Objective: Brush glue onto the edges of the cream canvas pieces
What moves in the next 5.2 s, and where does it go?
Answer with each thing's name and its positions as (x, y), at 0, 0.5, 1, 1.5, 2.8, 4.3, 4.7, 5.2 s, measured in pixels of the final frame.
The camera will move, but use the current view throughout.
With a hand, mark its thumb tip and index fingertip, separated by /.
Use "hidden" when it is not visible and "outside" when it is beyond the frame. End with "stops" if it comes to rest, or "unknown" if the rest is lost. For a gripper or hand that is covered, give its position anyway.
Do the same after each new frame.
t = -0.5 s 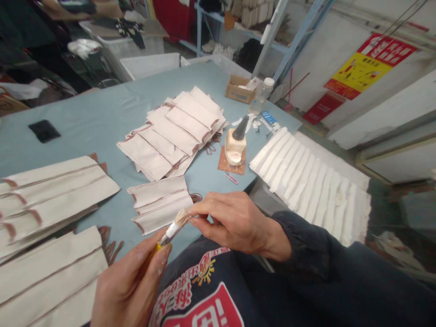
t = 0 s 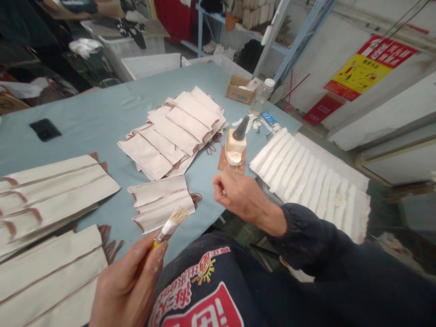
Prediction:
yellow-handled glue brush: (153, 246) (165, 251) (168, 256) (167, 263) (161, 249) (153, 250) (161, 246) (165, 247)
left hand: (167, 249)/(169, 240) (173, 239)/(177, 265) (170, 243)/(184, 263) (168, 244)/(188, 260) (172, 250)/(172, 245) (164, 255)/(161, 239) (172, 252)/(168, 235) (172, 255)/(167, 237)
right hand: (221, 187)/(217, 195) (206, 205)/(206, 211) (193, 215)/(188, 211) (189, 216)/(185, 213) (198, 210)/(195, 214) (229, 173)/(229, 180) (212, 216)/(221, 230) (212, 212)/(214, 216)

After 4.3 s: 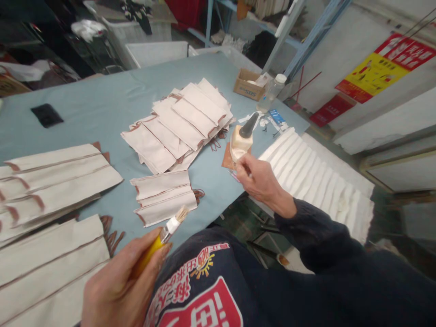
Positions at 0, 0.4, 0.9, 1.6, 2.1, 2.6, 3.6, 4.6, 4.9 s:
yellow-handled glue brush: (155, 247) (164, 243) (167, 244) (170, 243) (179, 240) (164, 244) (171, 244) (168, 258) (166, 256)
left hand: (166, 252)/(163, 235) (176, 251)/(170, 232) (175, 253)/(169, 234) (174, 248)/(171, 234) (187, 247)/(183, 231) (179, 249)/(173, 236) (182, 254)/(178, 238) (181, 251)/(174, 268) (181, 254)/(174, 255)
right hand: (235, 170)/(235, 177) (219, 216)/(227, 230) (218, 211)/(220, 215) (214, 221)/(213, 227) (216, 204)/(215, 214) (222, 210)/(227, 226) (214, 199)/(210, 205) (211, 223)/(208, 229) (206, 228)/(201, 233)

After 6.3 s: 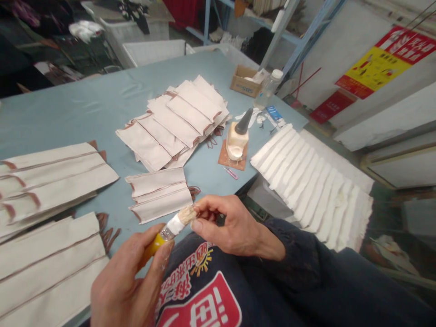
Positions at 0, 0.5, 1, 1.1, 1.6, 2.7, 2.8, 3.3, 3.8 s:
yellow-handled glue brush: (156, 243) (150, 244) (150, 238) (152, 237) (150, 243) (150, 233) (153, 233) (149, 225) (161, 215)
left hand: (168, 247)/(164, 231) (158, 252)/(154, 233) (159, 240)/(160, 234) (155, 237)/(159, 238) (144, 223)/(165, 240) (165, 226)/(159, 233) (166, 227)/(159, 231) (150, 213)/(156, 230) (164, 209)/(165, 218)
right hand: (192, 225)/(193, 224) (224, 186)/(224, 192) (218, 200)/(225, 209) (222, 200)/(225, 208) (230, 211)/(232, 217) (180, 207)/(183, 213) (188, 204)/(187, 209) (219, 189)/(230, 201) (223, 202)/(224, 202)

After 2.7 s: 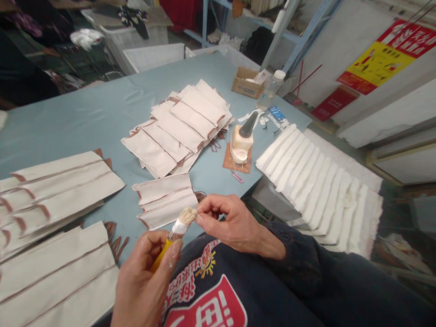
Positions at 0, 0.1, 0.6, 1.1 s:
yellow-handled glue brush: (166, 249) (167, 247) (164, 241) (173, 227)
left hand: (181, 241)/(174, 246) (180, 242)/(173, 245) (165, 229)/(170, 244) (177, 222)/(177, 230)
right hand: (195, 221)/(198, 227) (201, 216)/(201, 222) (230, 197)/(241, 209) (233, 209)/(233, 208)

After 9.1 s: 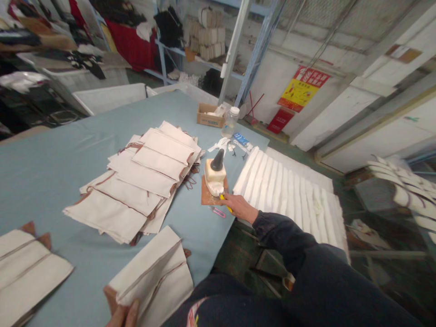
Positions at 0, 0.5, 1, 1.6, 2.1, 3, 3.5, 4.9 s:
yellow-handled glue brush: (225, 201) (232, 198) (242, 208) (191, 250) outside outside outside outside
cream canvas piece with brown lining: hidden hidden (152, 290) (148, 299) outside outside outside outside
right hand: (230, 208)/(219, 205) (230, 195)/(227, 198) (243, 205)/(244, 203) (198, 238)/(194, 242) outside outside outside outside

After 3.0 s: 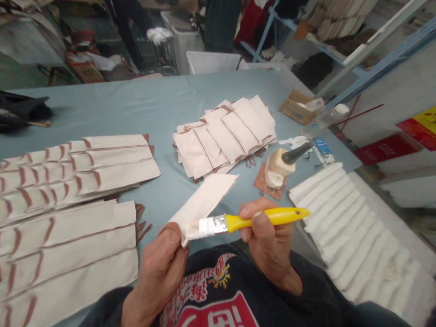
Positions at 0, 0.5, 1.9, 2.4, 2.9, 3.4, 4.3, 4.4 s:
yellow-handled glue brush: (243, 222) (231, 229) (236, 201) (221, 187) (237, 158) (243, 216) (236, 219) (238, 213)
cream canvas piece with brown lining: (202, 205) (202, 206) (203, 231) (200, 229) (208, 204) (199, 229) (202, 226) (203, 224)
left hand: (180, 237)/(186, 254) (182, 240)/(190, 253) (199, 234)/(199, 210) (200, 228)/(205, 208) (198, 231)/(205, 225) (194, 236)/(202, 229) (193, 237)/(195, 225) (195, 236)/(196, 222)
right hand: (252, 216)/(240, 224) (241, 214)/(229, 224) (252, 199)/(234, 198) (215, 188)/(208, 183) (234, 149)/(229, 154) (254, 206)/(241, 212) (246, 206)/(233, 215) (247, 205)/(233, 212)

